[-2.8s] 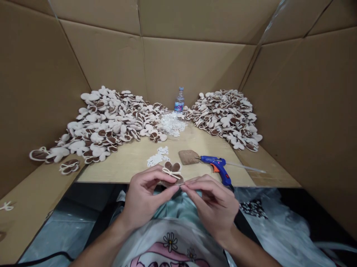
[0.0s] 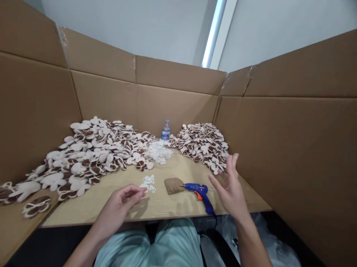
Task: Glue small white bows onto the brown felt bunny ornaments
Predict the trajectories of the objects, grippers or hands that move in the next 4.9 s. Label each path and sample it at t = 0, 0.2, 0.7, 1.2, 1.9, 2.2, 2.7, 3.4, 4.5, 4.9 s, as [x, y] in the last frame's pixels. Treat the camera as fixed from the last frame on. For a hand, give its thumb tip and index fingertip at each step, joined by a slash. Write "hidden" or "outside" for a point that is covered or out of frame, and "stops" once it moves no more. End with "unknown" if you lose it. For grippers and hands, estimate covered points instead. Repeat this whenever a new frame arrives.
blue hot glue gun: [200, 191] [200, 191] [200, 191] [200, 192] [204, 186] [205, 180] [194, 177] [179, 189] stops
brown felt bunny ornament: hidden hidden hidden [98, 183] [118, 186] [136, 193] [147, 200] [145, 196] stops
left hand: [147, 192]/[147, 195] [138, 187]/[138, 190] [100, 188]/[101, 186] [108, 188]/[111, 187] [122, 184]/[124, 181] [137, 192]/[131, 185] [149, 200]/[146, 199] [148, 201]/[152, 192] [149, 201]/[151, 195] [149, 201]/[151, 196]
right hand: [208, 176]/[221, 156] [207, 177]/[213, 160] [198, 184]/[196, 182] [201, 194]/[206, 196] [203, 194]/[209, 199] [204, 186]/[205, 189] [193, 188]/[195, 185] [180, 203]/[185, 206] [182, 202]/[186, 205] [183, 202]/[185, 204]

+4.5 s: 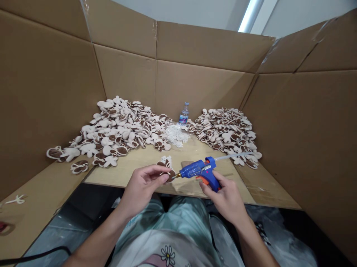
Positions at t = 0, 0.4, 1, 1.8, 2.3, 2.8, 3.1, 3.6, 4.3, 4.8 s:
blue hot glue gun: [203, 169] [203, 169] [204, 169] [205, 168] [216, 164] [218, 171] [219, 175] stops
brown felt bunny ornament: [167, 172] [167, 172] [166, 172] [166, 171] [166, 170] [154, 158] [151, 157] [153, 160] [164, 167] [172, 173]
left hand: [170, 176]/[172, 171] [170, 175]/[172, 171] [169, 175]/[170, 172] [168, 176]/[171, 172] [168, 173]/[170, 169] [158, 161]/[148, 159] [154, 160]/[146, 159] [155, 161]/[148, 160] [164, 170]/[158, 171] [170, 178]/[174, 175]
right hand: [201, 182]/[204, 185] [202, 182]/[203, 184] [204, 182]/[205, 185] [204, 182]/[205, 184] [213, 173]/[215, 177] unknown

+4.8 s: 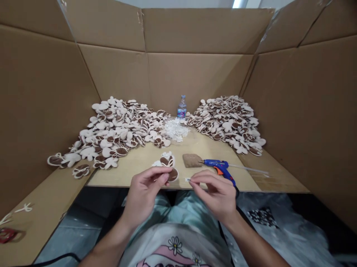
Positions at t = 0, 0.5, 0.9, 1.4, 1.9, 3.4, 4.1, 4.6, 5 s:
brown felt bunny ornament: [169, 170] [177, 175] [178, 177] [180, 179] [176, 180] [182, 185] hidden hidden hidden
small white tag: [188, 179] [188, 187] [187, 189] [187, 191] hidden hidden hidden hidden hidden
left hand: [168, 175]/[172, 171] [184, 193]/[185, 183] [183, 191]/[185, 189] [184, 195]/[184, 193] [185, 192]/[171, 189] [188, 201]/[181, 194] [155, 162]/[151, 162] [116, 163]/[114, 160] [114, 164]/[110, 157]
right hand: [192, 184]/[191, 183] [190, 188]/[190, 188] [189, 192]/[190, 191] [187, 191]/[196, 183] [195, 180]/[189, 172] [187, 188]/[186, 189] [220, 161]/[228, 135] [221, 171]/[228, 176] [223, 174]/[227, 179]

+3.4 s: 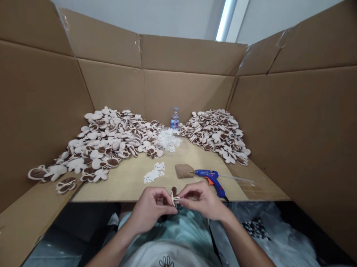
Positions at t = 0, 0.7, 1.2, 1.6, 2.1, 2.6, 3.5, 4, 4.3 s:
blue hot glue gun: [210, 177] [210, 177] [209, 177] [209, 177] [216, 167] [201, 163] [190, 173] stops
brown felt bunny ornament: [100, 175] [100, 175] [102, 174] [101, 175] [106, 164] [146, 176] [156, 178] stops
left hand: [180, 214]/[173, 207] [148, 174]/[144, 173] [107, 175]/[106, 171] [105, 176]/[102, 169] [112, 164]/[107, 165] [150, 179]/[145, 169] [156, 183]/[152, 177] [155, 185]/[149, 184] [156, 185]/[150, 185]
right hand: [179, 200]/[178, 201] [210, 172]/[216, 147] [212, 182]/[219, 186] [214, 184]/[218, 190] [215, 173]/[219, 176] [204, 174]/[206, 166] [193, 187]/[194, 176] [194, 187]/[196, 175] [195, 187]/[197, 176]

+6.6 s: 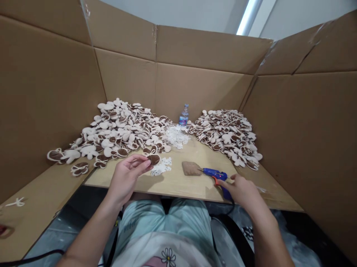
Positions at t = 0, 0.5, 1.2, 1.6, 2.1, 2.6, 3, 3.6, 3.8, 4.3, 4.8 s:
brown felt bunny ornament: [152, 156] [151, 158] [151, 159] [152, 159] [159, 161] [163, 163] [162, 165] [162, 170] [162, 172] [169, 172] [173, 175]
small white tag: hidden hidden [168, 168] [167, 167] [172, 170] [170, 176] [170, 177] [170, 181] [170, 182] [173, 183] [177, 185]
left hand: [153, 162]/[147, 161] [151, 162]/[148, 162] [152, 163]/[148, 163] [153, 163]/[149, 163] [157, 167]/[157, 163] [161, 174]/[164, 167] [166, 178]/[163, 171] [167, 184]/[162, 183] [167, 185]/[163, 186] [168, 184]/[170, 182] [171, 184]/[172, 183]
right hand: [218, 179]/[225, 183] [173, 170]/[169, 168] [171, 170]/[168, 172] [166, 166]/[166, 168] [174, 170]/[176, 169] [172, 178]/[173, 177] [172, 177]/[174, 177] [172, 183]/[178, 186] [173, 183]/[178, 188] [171, 188]/[180, 172] [172, 190]/[181, 177]

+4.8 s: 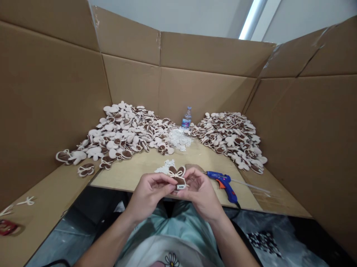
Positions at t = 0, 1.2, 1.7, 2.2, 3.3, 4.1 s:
brown felt bunny ornament: [178, 177] [172, 175] [183, 182] [195, 188] hidden hidden
brown felt bunny ornament: [126, 154] [126, 154] [126, 154] [126, 154] [132, 158] [137, 158]
small white tag: [181, 187] hidden [184, 192] [197, 195] hidden hidden
left hand: [176, 186]/[177, 185] [177, 186]/[166, 182] [183, 193]/[182, 191] [159, 164]/[159, 170] [133, 160]/[132, 157] [138, 161]/[135, 156]
right hand: [177, 192]/[185, 179] [204, 174]/[201, 181] [196, 184]/[190, 177] [202, 185]/[202, 182] [225, 167]/[224, 173] [217, 170]/[221, 177]

